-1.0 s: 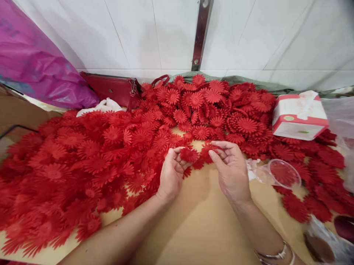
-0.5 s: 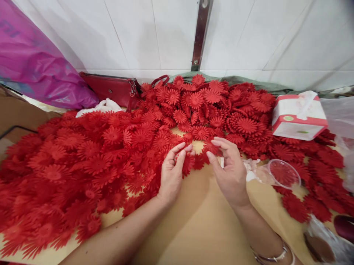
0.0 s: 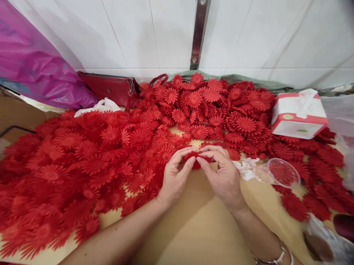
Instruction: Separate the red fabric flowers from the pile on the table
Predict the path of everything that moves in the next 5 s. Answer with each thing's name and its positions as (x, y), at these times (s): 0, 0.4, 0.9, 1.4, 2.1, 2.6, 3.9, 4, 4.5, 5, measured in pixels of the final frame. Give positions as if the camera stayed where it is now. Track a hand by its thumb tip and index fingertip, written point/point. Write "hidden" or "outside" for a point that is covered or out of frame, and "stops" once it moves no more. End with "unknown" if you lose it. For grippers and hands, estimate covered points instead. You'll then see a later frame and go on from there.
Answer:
thick stack of red fabric flowers: hidden hidden hidden hidden (229, 182) (216, 174) (217, 143) (208, 146) (191, 155) (199, 159)
red fabric flower: (194, 158) (195, 158) (198, 159) (205, 154) (205, 151) (205, 151) hidden hidden hidden hidden
left hand: (196, 158)/(196, 150) (195, 156)/(188, 162) (203, 161)/(198, 164) (210, 172)/(199, 174) (201, 177)/(211, 175) (201, 173)/(205, 164) (182, 153)/(167, 135) (185, 155)/(175, 138) (196, 156)/(191, 145) (202, 160)/(199, 158)
right hand: (198, 157)/(197, 158) (196, 159)/(196, 153) (205, 156)/(203, 160) (215, 151)/(213, 154) (227, 154)/(221, 153) (217, 177)/(210, 171) (215, 146)/(208, 142) (214, 150)/(206, 146) (204, 163)/(198, 148) (198, 166)/(197, 148)

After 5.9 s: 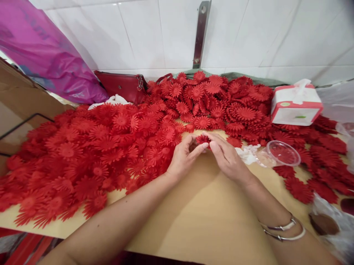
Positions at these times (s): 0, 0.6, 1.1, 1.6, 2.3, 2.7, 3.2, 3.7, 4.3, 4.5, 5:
thick stack of red fabric flowers: (203, 141) (197, 150) (217, 150) (223, 146) (208, 151) (197, 137) (200, 140) (201, 138) (201, 135) (200, 137) (201, 139)
left hand: (208, 144)/(204, 143) (213, 152)/(210, 154) (217, 152)/(212, 154) (205, 150)/(205, 151) (212, 166)/(214, 146) (203, 144)/(203, 138) (202, 140)/(201, 139) (202, 137)/(202, 145) (203, 141)/(205, 147) (203, 141)/(206, 147) (201, 144)/(204, 148)
right hand: (210, 142)/(201, 133) (198, 162)/(193, 141) (201, 151)/(206, 150) (210, 142)/(218, 151) (227, 131)/(207, 142) (218, 135)/(200, 131) (203, 143)/(204, 136) (210, 142)/(204, 139) (206, 143)/(203, 138) (207, 143)/(203, 139) (206, 145)/(203, 144)

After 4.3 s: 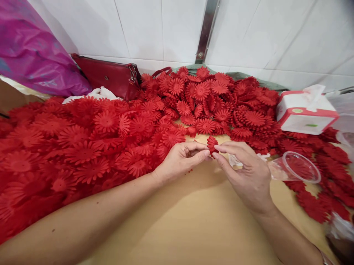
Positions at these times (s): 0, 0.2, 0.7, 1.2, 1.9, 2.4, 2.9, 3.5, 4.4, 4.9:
thick stack of red fabric flowers: (212, 146) (211, 148) (212, 150) (213, 151) (211, 147) (216, 179) (218, 206) stops
thin stack of red fabric flowers: hidden hidden hidden hidden (227, 145) (236, 144) (210, 158) (203, 155) (210, 152) (209, 151)
left hand: (216, 153)/(216, 160) (215, 153)/(216, 159) (210, 155)/(212, 159) (208, 157)/(211, 158) (208, 156)/(201, 155) (208, 187)/(210, 186) (217, 161)/(214, 154) (215, 155)/(211, 158) (213, 152)/(213, 156) (213, 152)/(211, 158)
right hand: (217, 154)/(214, 149) (218, 154)/(213, 150) (217, 158)/(214, 156) (219, 156)/(216, 158) (230, 146)/(231, 146) (244, 141)/(248, 143) (224, 151)/(220, 153) (214, 157)/(208, 155) (216, 154)/(213, 148) (215, 156)/(212, 152)

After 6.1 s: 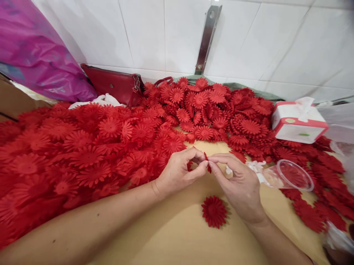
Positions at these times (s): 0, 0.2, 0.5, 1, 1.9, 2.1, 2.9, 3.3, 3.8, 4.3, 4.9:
thin stack of red fabric flowers: (207, 163) (207, 163) (206, 163) (222, 154) (212, 162) (207, 158) (213, 160) (213, 158) (210, 159) (229, 146) (223, 147)
left hand: (207, 164)/(207, 165) (206, 163)/(206, 165) (204, 163)/(206, 167) (193, 150)/(189, 157) (205, 159)/(206, 157) (202, 156)/(201, 161) (208, 164)/(214, 162) (209, 163)/(211, 159) (206, 160)/(206, 159) (198, 153)/(195, 155) (192, 155)/(200, 161)
right hand: (212, 164)/(209, 162) (212, 163)/(209, 162) (211, 164)/(208, 164) (228, 152)/(229, 153) (219, 158)/(217, 157) (223, 158)/(223, 155) (217, 159)/(214, 158) (216, 159)/(217, 154) (214, 158)/(216, 155) (233, 150)/(241, 149) (228, 152)/(233, 149)

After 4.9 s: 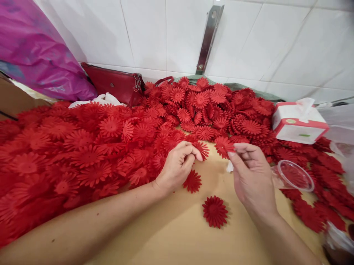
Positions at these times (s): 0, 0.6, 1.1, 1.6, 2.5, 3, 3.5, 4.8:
thin stack of red fabric flowers: (224, 147) (206, 155) (204, 159) (228, 150) (211, 161) (210, 158) (212, 156) (207, 154)
left hand: (193, 154)/(201, 161) (206, 154)/(198, 162) (210, 157)/(201, 167) (194, 144)/(190, 150) (207, 160)/(208, 147) (211, 159)/(205, 163) (216, 165)/(213, 164) (209, 157)/(210, 157)
right hand: (229, 152)/(234, 149) (220, 160)/(220, 150) (209, 163)/(209, 157) (231, 150)/(231, 154) (214, 165)/(217, 149) (215, 161)/(224, 151) (215, 160)/(215, 160) (214, 162)/(225, 152)

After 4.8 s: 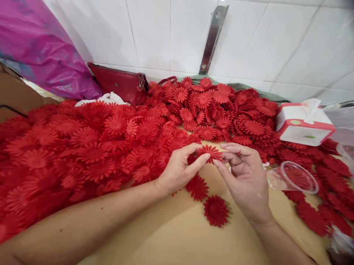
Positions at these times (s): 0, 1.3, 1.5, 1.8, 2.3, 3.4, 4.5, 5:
thick stack of red fabric flowers: (216, 211) (216, 211) (216, 211) (216, 211) (197, 154) (207, 159) (210, 159) (208, 155)
left hand: (211, 156)/(212, 156) (186, 147)/(192, 131) (209, 168)/(215, 158) (225, 219)/(218, 203) (203, 156)/(207, 151) (213, 157)/(210, 163) (214, 164)/(214, 157) (213, 156)/(202, 160)
right hand: (215, 161)/(227, 151) (220, 157)/(213, 151) (229, 153)/(221, 147) (231, 153)/(224, 147) (221, 158)/(218, 149) (211, 161)/(213, 154) (211, 161)/(210, 164) (217, 158)/(213, 152)

